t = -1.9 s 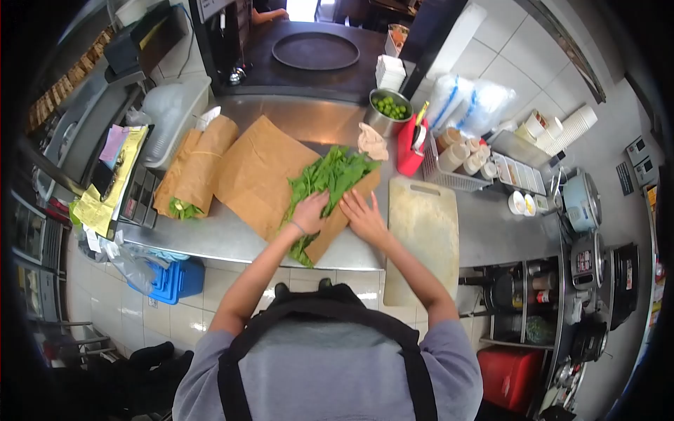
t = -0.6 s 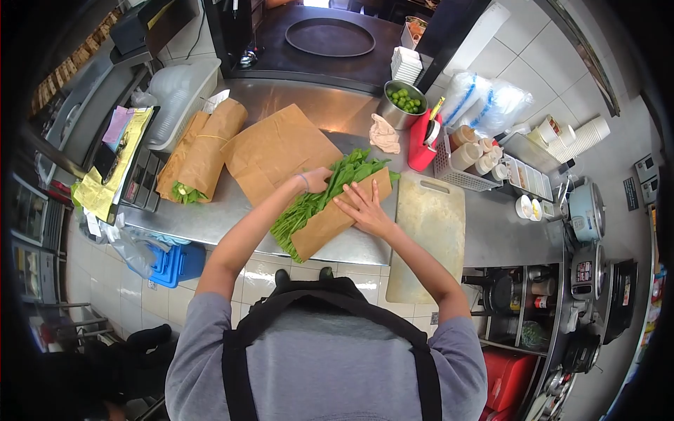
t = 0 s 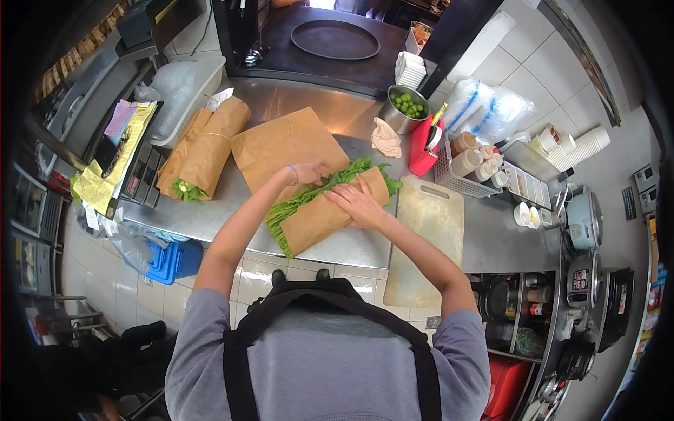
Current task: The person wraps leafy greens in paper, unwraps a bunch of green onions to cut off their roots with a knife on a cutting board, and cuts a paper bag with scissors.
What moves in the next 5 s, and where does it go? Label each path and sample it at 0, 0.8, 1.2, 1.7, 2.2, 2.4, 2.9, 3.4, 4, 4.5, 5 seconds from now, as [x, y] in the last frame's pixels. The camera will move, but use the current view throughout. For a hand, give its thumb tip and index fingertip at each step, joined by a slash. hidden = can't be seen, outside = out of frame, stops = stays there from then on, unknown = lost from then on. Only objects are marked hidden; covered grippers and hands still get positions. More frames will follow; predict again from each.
leafy greens in brown paper wrap: [329, 207] [321, 202] [320, 203] [315, 195] [314, 194] [313, 189] [313, 198] [309, 193] [309, 195] [308, 186] [297, 186]
left hand: [320, 180]/[331, 170] [305, 229]/[310, 190] [303, 232]/[305, 194] [304, 217]/[306, 189] [301, 214]/[305, 179] [300, 219]/[298, 174] [290, 225]/[294, 188] [287, 213]/[296, 178] [295, 216]/[307, 182] [296, 199]/[303, 157] [282, 172]/[288, 172]
right hand: [346, 224]/[327, 193] [333, 218]/[321, 191] [340, 231]/[328, 189] [337, 211]/[319, 173] [335, 213]/[314, 178] [333, 207]/[313, 173] [331, 215]/[312, 179] [328, 210]/[311, 175] [320, 220]/[316, 179] [313, 207]/[312, 171] [291, 196]/[303, 169]

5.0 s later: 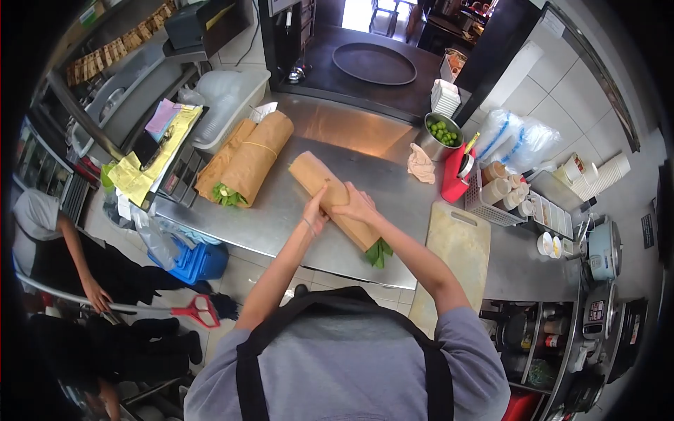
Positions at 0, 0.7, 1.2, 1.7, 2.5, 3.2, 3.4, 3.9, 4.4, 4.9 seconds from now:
leafy greens in brown paper wrap: [337, 203] [326, 183] [314, 206] [305, 236] [297, 250] [304, 215] [313, 213] [330, 196] [298, 160] [322, 164]
thin blue rubber band: hidden [297, 173] [297, 189] [297, 212] [272, 241] [354, 201] [348, 169] [372, 190] [350, 185] [317, 174]
left hand: [324, 188]/[328, 189] [328, 145]/[321, 142] [348, 172]/[346, 156] [357, 219]/[355, 190] [345, 241]/[350, 203] [332, 215]/[328, 175] [339, 220]/[338, 176] [347, 203]/[345, 155] [311, 131]/[307, 118] [337, 131]/[336, 115]
right hand: [331, 212]/[343, 188] [345, 175]/[357, 150] [317, 183]/[310, 181] [311, 210]/[305, 208] [286, 231]/[278, 225] [390, 195]/[370, 153] [390, 190]/[373, 144] [395, 179]/[384, 176] [404, 217]/[392, 227] [342, 183]/[360, 154]

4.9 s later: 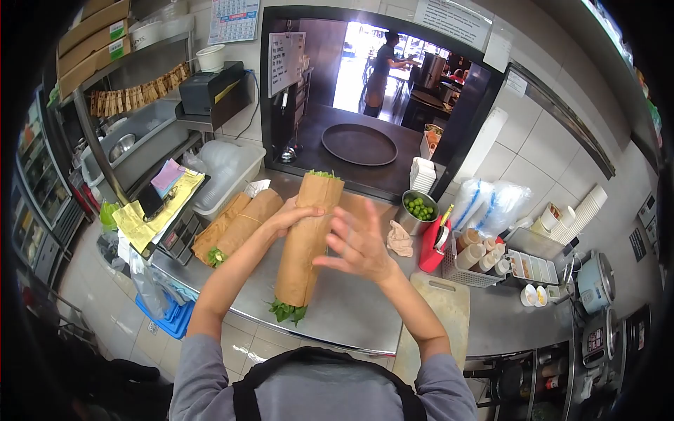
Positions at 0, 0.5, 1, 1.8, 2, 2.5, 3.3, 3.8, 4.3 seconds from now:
leafy greens in brown paper wrap: [306, 240] [306, 233] [305, 260] [300, 272] [313, 261] [277, 256] hidden hidden hidden
left hand: [320, 212]/[320, 198] [327, 240]/[317, 198] [322, 270]/[320, 233] [325, 297]/[340, 270] [326, 291]/[347, 280] [244, 259]/[267, 255] [60, 325]/[49, 314] [45, 304]/[41, 298] [46, 295]/[46, 297]
right hand: [321, 256]/[331, 234] [343, 235]/[357, 192] [329, 259]/[335, 209] [359, 231]/[356, 242] [346, 246]/[340, 256] [277, 250]/[292, 249] [119, 196]/[127, 178] [38, 251]/[32, 242] [85, 268]/[85, 270]

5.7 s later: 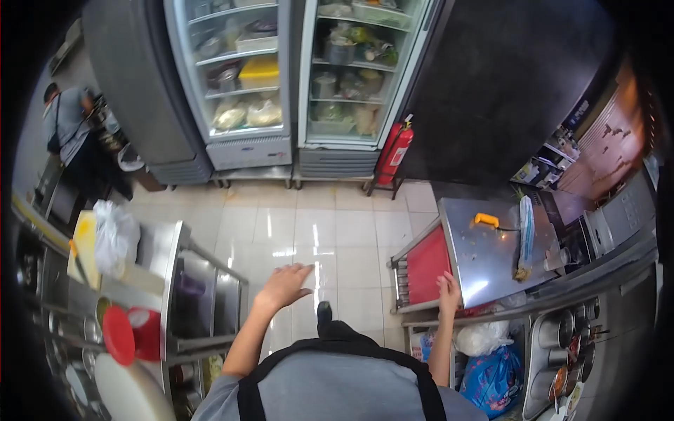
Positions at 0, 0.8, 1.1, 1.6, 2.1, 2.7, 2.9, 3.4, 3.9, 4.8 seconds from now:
orange-handled knife: [498, 225] [498, 225] [498, 225] [498, 225] [498, 225] [498, 225] [499, 223] [498, 235] [484, 256] [517, 257]
green onions in white and blue wrapper: [526, 237] [526, 237] [526, 237] [526, 237] [526, 237] [526, 237] [526, 237] [526, 237] [524, 238] [489, 167]
left hand: [311, 293]/[311, 267] [389, 81]/[401, 72] [421, 36]/[421, 23] [414, 17]/[412, 13] [416, 15]/[418, 13] [426, 27]/[425, 22] [442, 40]/[432, 21] [524, 168]/[541, 161] [522, 239]/[535, 249] [479, 154]/[488, 151]
right hand: [442, 280]/[445, 273] [391, 161]/[390, 157] [418, 159]/[417, 157] [445, 161]/[443, 160] [450, 157]/[448, 156] [469, 195]/[471, 193] [481, 203]/[488, 203] [501, 233]/[511, 234] [489, 263]/[497, 260] [518, 255]/[524, 253]

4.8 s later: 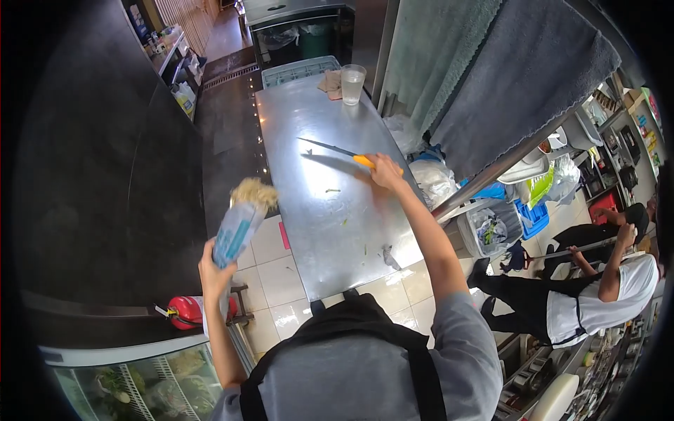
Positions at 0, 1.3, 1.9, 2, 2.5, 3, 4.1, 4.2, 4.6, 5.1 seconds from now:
orange-handled knife: [351, 155] [410, 294] [403, 253] [407, 254] [394, 266] [385, 274] [484, 284] [489, 280] [509, 252] [522, 249]
green onions in white and blue wrapper: [238, 227] [263, 247] [308, 185] [315, 187] stops
green onion scraps: [332, 191] [332, 191] [332, 191] [332, 191] [353, 230] [353, 230] [488, 235] [496, 235] [508, 222] hidden
small grey wrapper scrap: [390, 257] [390, 257] [390, 257] [390, 257] [362, 239] [361, 242] [490, 242] [497, 241] hidden hidden
left hand: [231, 262]/[219, 241] [254, 271]/[245, 250] [323, 190]/[320, 162] [326, 190]/[323, 157] [355, 244]/[352, 225] [353, 236]/[352, 230] [488, 236]/[492, 233] [495, 236]/[498, 233] [511, 225]/[513, 222] [525, 220]/[525, 219]
right hand: [373, 170]/[366, 156] [410, 321]/[417, 308] [407, 278]/[414, 262] [412, 278]/[417, 263] [412, 287]/[411, 271] [400, 292]/[398, 276] [489, 301]/[491, 291] [493, 296]/[495, 287] [517, 262]/[517, 256] [528, 258]/[528, 254]

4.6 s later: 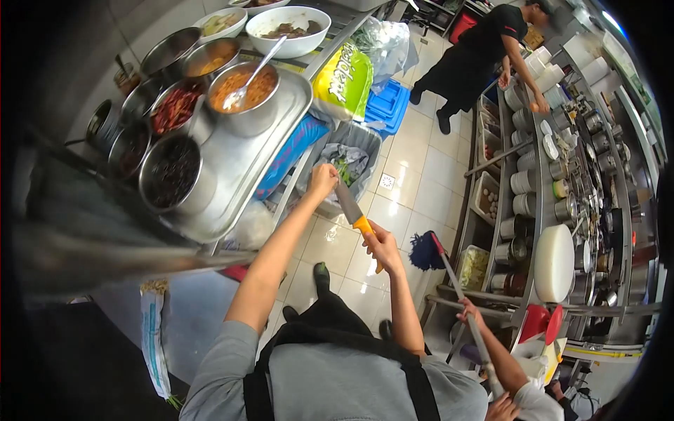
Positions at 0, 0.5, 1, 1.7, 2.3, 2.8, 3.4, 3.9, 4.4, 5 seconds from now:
orange-handled knife: [356, 216] [377, 186] [368, 180] [375, 173] [384, 182] [380, 199] [365, 210] [364, 173] [376, 166] [436, 137]
green onions in white and blue wrapper: [153, 339] [153, 339] [153, 339] [153, 339] [153, 339] [153, 339] [152, 339] [253, 351] [284, 322] [361, 162]
left hand: [336, 179]/[336, 174] [352, 156]/[351, 154] [347, 158]/[347, 156] [358, 170]/[358, 167] [334, 147]/[334, 147] [355, 202]/[363, 185] [160, 321]/[142, 312] [244, 319]/[227, 331] [290, 326]/[276, 316] [375, 163]/[346, 149]
right hand: [367, 233]/[365, 220] [386, 203]/[384, 193] [374, 193]/[373, 183] [391, 193]/[384, 181] [403, 205]/[397, 190] [386, 212]/[389, 209] [377, 224]/[378, 222] [377, 185]/[376, 183] [390, 173]/[389, 170] [446, 146]/[442, 148]

